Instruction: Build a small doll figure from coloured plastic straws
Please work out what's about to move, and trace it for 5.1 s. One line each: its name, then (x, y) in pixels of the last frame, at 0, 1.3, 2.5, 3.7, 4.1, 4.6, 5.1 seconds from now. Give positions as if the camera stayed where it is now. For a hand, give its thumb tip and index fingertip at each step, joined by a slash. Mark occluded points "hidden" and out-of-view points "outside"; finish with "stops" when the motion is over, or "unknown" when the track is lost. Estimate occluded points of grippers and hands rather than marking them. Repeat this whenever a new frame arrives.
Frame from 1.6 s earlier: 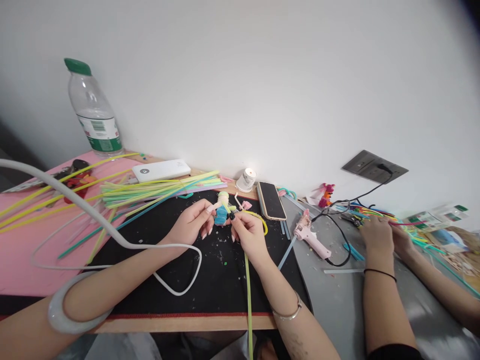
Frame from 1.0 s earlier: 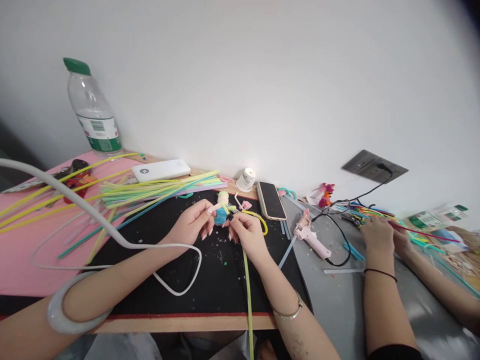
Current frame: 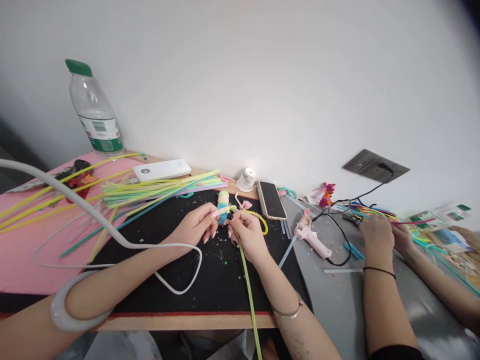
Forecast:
right hand: (230, 215)/(231, 225) (230, 215)/(228, 218) (231, 218)/(227, 215) stops

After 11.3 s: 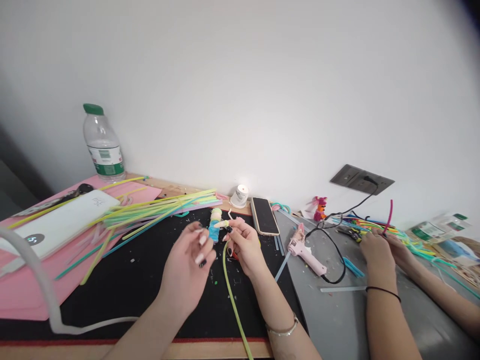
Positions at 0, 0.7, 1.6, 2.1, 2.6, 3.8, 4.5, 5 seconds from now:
right hand: (229, 228)/(227, 224) (227, 231)/(224, 226) (221, 236)/(217, 231) (221, 237)/(216, 231) (220, 238)/(217, 232) (221, 237)/(220, 230) (219, 238)/(219, 234) (216, 243)/(217, 237)

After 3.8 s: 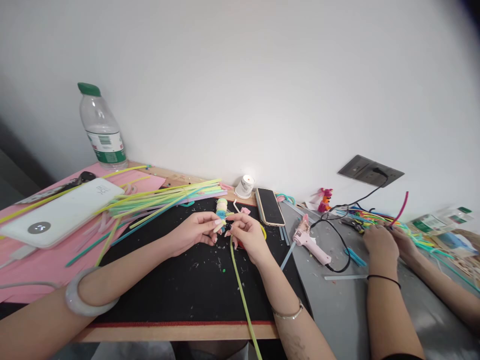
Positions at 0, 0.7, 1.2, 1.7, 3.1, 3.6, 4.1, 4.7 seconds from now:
yellow-green fuzzy straw: (235, 268) (236, 270) (237, 271) (237, 271) (240, 267) (241, 265) (243, 263) (245, 267)
left hand: (222, 222)/(221, 228) (222, 223)/(218, 225) (221, 227)/(219, 229) (219, 219)/(216, 224) (227, 239)/(221, 245) (224, 246)/(215, 254) (223, 237)/(219, 241) (224, 236)/(219, 237)
right hand: (229, 226)/(227, 220) (226, 228)/(226, 224) (224, 232)/(224, 227) (228, 223)/(224, 238) (221, 234)/(228, 236) (219, 236)/(226, 238) (225, 229)/(230, 231) (225, 228)/(231, 232)

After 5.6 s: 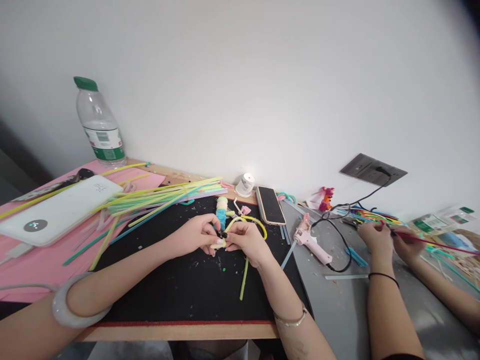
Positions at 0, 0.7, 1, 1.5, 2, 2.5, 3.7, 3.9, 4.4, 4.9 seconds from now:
yellow-green fuzzy straw: (240, 219) (240, 217) (239, 215) (238, 213) (239, 212) (240, 212) (242, 215) (243, 215) (244, 215) (232, 193)
left hand: (223, 240)/(218, 232) (223, 237)/(218, 230) (222, 233)/(217, 227) (223, 233)/(218, 228) (222, 232)/(219, 231) (224, 221)/(222, 226) (227, 239)/(223, 243) (229, 238)/(220, 243) (228, 239)/(218, 243) (226, 229)/(218, 235)
right hand: (221, 235)/(227, 237) (224, 231)/(227, 234) (224, 236)/(223, 230) (225, 238)/(225, 230) (225, 237)/(225, 228) (227, 235)/(227, 226) (229, 225)/(230, 227) (228, 225)/(233, 231) (226, 226)/(231, 232) (227, 227)/(227, 221)

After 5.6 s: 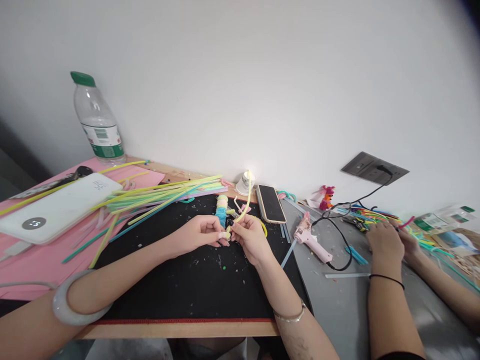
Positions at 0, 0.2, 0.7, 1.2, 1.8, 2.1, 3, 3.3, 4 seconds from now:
yellow-green fuzzy straw: (247, 204) (250, 205) (251, 206) (251, 206) (252, 207) (251, 207) (251, 208) (253, 198) (287, 249)
left hand: (228, 234)/(220, 238) (228, 230)/(225, 234) (223, 227)/(224, 228) (221, 224)/(227, 225) (225, 233)/(227, 224) (225, 232)/(226, 231) (227, 233)/(221, 240) (224, 227)/(218, 234) (223, 221)/(221, 228)
right hand: (230, 223)/(235, 226) (233, 220)/(238, 225) (234, 219)/(238, 223) (235, 219)/(239, 223) (236, 218)/(241, 223) (233, 219)/(238, 224) (231, 222)/(230, 227) (227, 226)/(223, 228) (225, 226)/(230, 235)

